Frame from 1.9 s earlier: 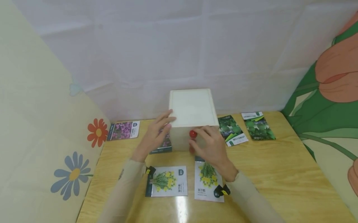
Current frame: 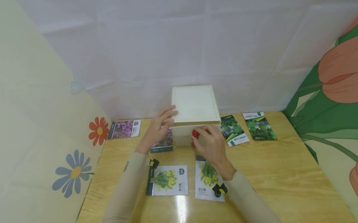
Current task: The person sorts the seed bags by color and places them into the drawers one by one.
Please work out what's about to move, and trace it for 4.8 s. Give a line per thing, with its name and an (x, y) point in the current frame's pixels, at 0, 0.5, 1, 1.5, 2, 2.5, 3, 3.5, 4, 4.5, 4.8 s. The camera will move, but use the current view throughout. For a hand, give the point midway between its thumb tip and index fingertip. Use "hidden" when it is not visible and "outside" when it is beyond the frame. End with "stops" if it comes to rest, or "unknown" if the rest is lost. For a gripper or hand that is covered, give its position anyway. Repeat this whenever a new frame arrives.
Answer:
white top drawer with red knob: (196, 128) (196, 130) (196, 131) (196, 132) (196, 133) (196, 134) (196, 136) (196, 136) (196, 137) stops
right hand: (196, 134) (195, 137) (195, 140) (196, 143) (195, 147) (196, 150) (196, 153) (195, 157) (196, 160) (197, 163) (197, 164)

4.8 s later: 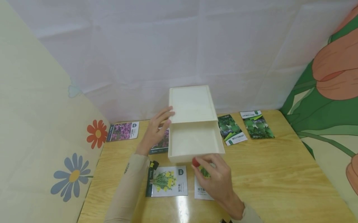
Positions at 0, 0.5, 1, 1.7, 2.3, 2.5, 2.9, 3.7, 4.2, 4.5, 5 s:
left hand: (173, 117) (174, 117) (174, 117) (172, 116) (166, 123) (165, 127) (159, 136) (154, 156) (151, 168) (150, 174) (149, 175)
right hand: (196, 164) (196, 166) (196, 167) (197, 168) (199, 176) (199, 178) (196, 180) (189, 180) (185, 183) (184, 186) (184, 186)

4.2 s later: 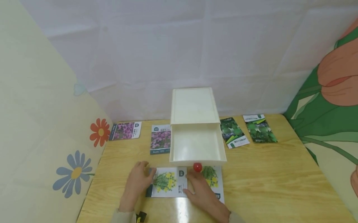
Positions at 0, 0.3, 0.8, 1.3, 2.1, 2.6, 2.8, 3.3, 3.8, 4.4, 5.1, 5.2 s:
yellow dandelion seed bag: (167, 182) (167, 182) (167, 182) (167, 182) (171, 185) (179, 186) (181, 186) (187, 189) (191, 192) (195, 196) (199, 198) (200, 196)
left hand: (152, 168) (151, 174) (149, 175) (148, 176) (152, 178) (159, 178) (161, 179) (167, 182) (170, 184) (172, 187) stops
right hand: (185, 185) (184, 187) (184, 188) (185, 185) (192, 183) (199, 182) (202, 183) (211, 185) (215, 189) (222, 194) (228, 193) (229, 191)

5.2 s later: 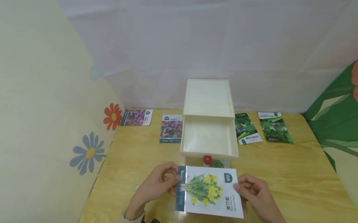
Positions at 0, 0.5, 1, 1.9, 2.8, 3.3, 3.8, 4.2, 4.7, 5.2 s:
yellow dandelion seed bag: (208, 191) (210, 184) (212, 174) (209, 158) (210, 143) (210, 136) (209, 132) (209, 130) (209, 126) (209, 124)
left hand: (182, 179) (184, 175) (185, 177) (184, 164) (186, 148) (187, 140) (186, 139) (187, 137) (185, 135) (187, 131)
right hand: (237, 188) (239, 181) (241, 172) (241, 165) (240, 154) (240, 147) (238, 144) (238, 142) (236, 138) (235, 133)

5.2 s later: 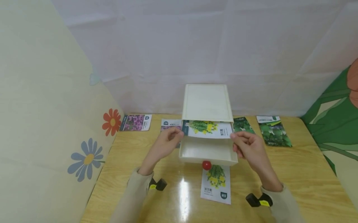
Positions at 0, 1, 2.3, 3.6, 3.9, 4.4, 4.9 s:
left hand: (186, 136) (186, 131) (184, 136) (182, 163) (186, 173) (195, 192) (199, 199)
right hand: (234, 137) (232, 130) (237, 133) (228, 152) (223, 158) (225, 164) (228, 167)

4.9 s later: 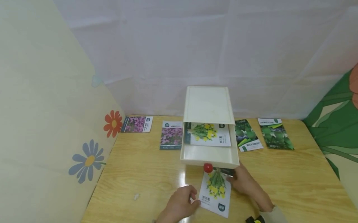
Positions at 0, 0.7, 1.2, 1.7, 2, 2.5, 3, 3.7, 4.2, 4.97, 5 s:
yellow dandelion seed bag: (216, 190) (219, 192) (219, 191) (218, 192) (217, 193) (216, 195) (213, 194) (212, 192) (210, 194) (212, 197) (211, 197)
left hand: (200, 202) (199, 198) (200, 201) (201, 203) (200, 202) (198, 199) (194, 193) (190, 194) (187, 193) stops
right hand: (229, 169) (235, 174) (236, 176) (236, 179) (236, 181) (234, 183) (234, 186) (234, 192) (236, 195) (242, 197) (242, 197)

